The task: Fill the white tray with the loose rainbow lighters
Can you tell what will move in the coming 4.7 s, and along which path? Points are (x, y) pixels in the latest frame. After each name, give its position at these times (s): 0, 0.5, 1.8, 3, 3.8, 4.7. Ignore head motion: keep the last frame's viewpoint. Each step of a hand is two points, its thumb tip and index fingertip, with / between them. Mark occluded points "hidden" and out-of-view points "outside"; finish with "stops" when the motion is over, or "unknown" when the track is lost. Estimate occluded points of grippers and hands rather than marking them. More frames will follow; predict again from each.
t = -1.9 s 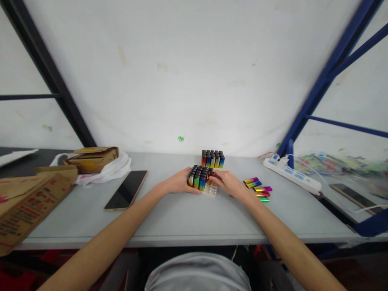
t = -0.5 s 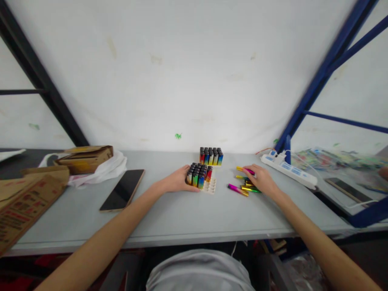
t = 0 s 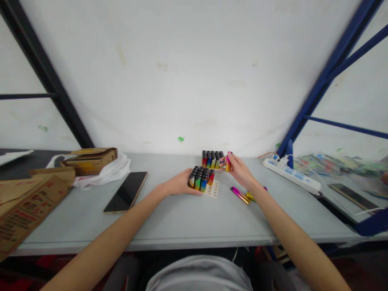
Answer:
pink and gold lighter: (229, 162) (224, 170) (223, 171) (210, 180) stops
pink and gold lighter: (240, 195) (240, 195) (240, 195) (240, 195) (240, 195) (227, 166)
right hand: (228, 153)/(225, 161) (222, 159)/(226, 175) (220, 164)/(220, 168) (217, 175)/(223, 181) (239, 193)/(241, 191) (220, 160)/(226, 172)

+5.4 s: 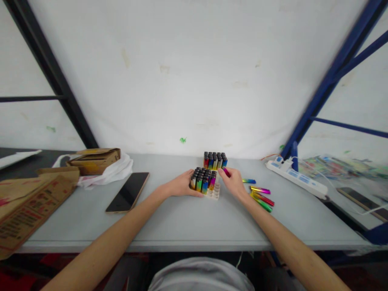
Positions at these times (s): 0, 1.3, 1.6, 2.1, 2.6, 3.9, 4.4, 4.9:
pink and gold lighter: (226, 172) (212, 185) stops
blue and gold lighter: (248, 181) (248, 181) (248, 181) (248, 181) (246, 180) (231, 169) (229, 174) (228, 174)
right hand: (218, 168)/(226, 178) (211, 183)/(215, 181) (211, 183)/(212, 180) (210, 186)/(210, 180) (242, 177)/(243, 176) (229, 163)/(226, 171) (222, 171)/(227, 181) (221, 171)/(225, 181)

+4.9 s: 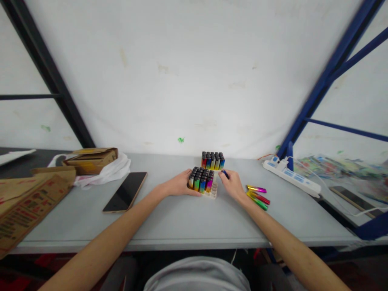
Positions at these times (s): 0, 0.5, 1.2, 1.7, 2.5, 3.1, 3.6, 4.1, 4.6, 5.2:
blue and gold lighter: (226, 174) (223, 174) (210, 187) stops
pink and gold lighter: (256, 188) (256, 188) (256, 188) (256, 188) (256, 188) (255, 187) (236, 168) (224, 165) (226, 171) (226, 172)
right hand: (219, 171)/(222, 181) (217, 170)/(218, 175) (208, 185)/(210, 181) (207, 187)/(209, 181) (221, 174)/(219, 169) (260, 191)/(261, 190) (233, 160)/(231, 160) (219, 163)/(219, 168) (218, 173)/(221, 179) (218, 171)/(221, 178)

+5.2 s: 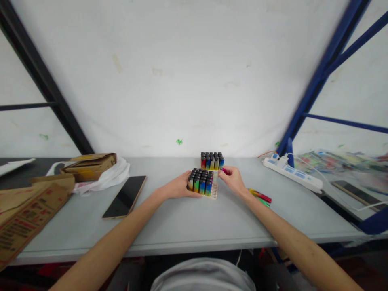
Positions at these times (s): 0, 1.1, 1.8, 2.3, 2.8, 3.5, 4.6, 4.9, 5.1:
pink and gold lighter: (226, 171) (217, 178) (216, 178) (216, 178) (216, 178) (216, 178) (216, 178) (216, 178) hidden
green and gold lighter: (262, 201) hidden (259, 196) (241, 171) (229, 167) (228, 170) (227, 168) (221, 176) (217, 179)
right hand: (218, 171)/(221, 178) (213, 177)/(216, 180) (259, 199)/(253, 194) (238, 168)/(237, 168) (225, 158)/(224, 165) (221, 169)/(217, 174) (220, 166)/(217, 166) (218, 169)/(214, 170) (214, 173)/(210, 171)

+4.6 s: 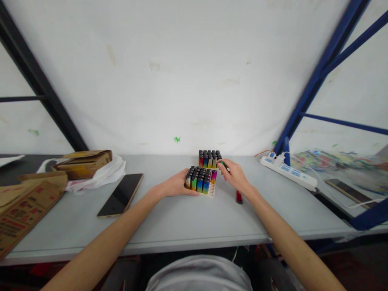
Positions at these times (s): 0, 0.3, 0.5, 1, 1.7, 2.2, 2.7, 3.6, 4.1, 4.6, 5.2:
green and gold lighter: (224, 167) (218, 174) (214, 177) stops
red and gold lighter: (239, 196) (239, 196) (239, 196) (239, 196) (239, 196) (239, 196) (239, 170) (227, 164) (229, 166) (227, 167) (228, 162)
right hand: (218, 164)/(215, 164) (216, 167)/(212, 168) (212, 171)/(208, 169) (212, 175)/(212, 171) (213, 176)/(211, 172) (234, 176)/(237, 175) (236, 168)/(235, 173) (222, 160)/(223, 168) (224, 163)/(229, 172) (219, 164)/(226, 174) (224, 161)/(222, 165)

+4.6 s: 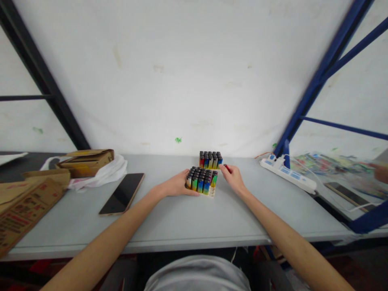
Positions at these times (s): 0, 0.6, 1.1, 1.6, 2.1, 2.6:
white tray of lighters: (201, 183) (201, 183) (201, 183) (200, 182) (203, 180) (210, 172)
blue and gold lighter: (206, 187) (206, 187) (206, 187) (205, 187) (208, 184) (215, 173)
red and gold lighter: (227, 168) (229, 163) (214, 182) (214, 181) (216, 179) (222, 170)
left hand: (198, 196)/(199, 174) (198, 196)/(199, 174) (198, 196)/(199, 175) (198, 196)/(199, 174) (202, 193)/(196, 179) (210, 181)/(199, 178)
right hand: (220, 165)/(226, 175) (224, 163)/(222, 166) (212, 182)/(212, 180) (212, 187)/(213, 186) (214, 185)/(209, 170) (226, 169)/(224, 160)

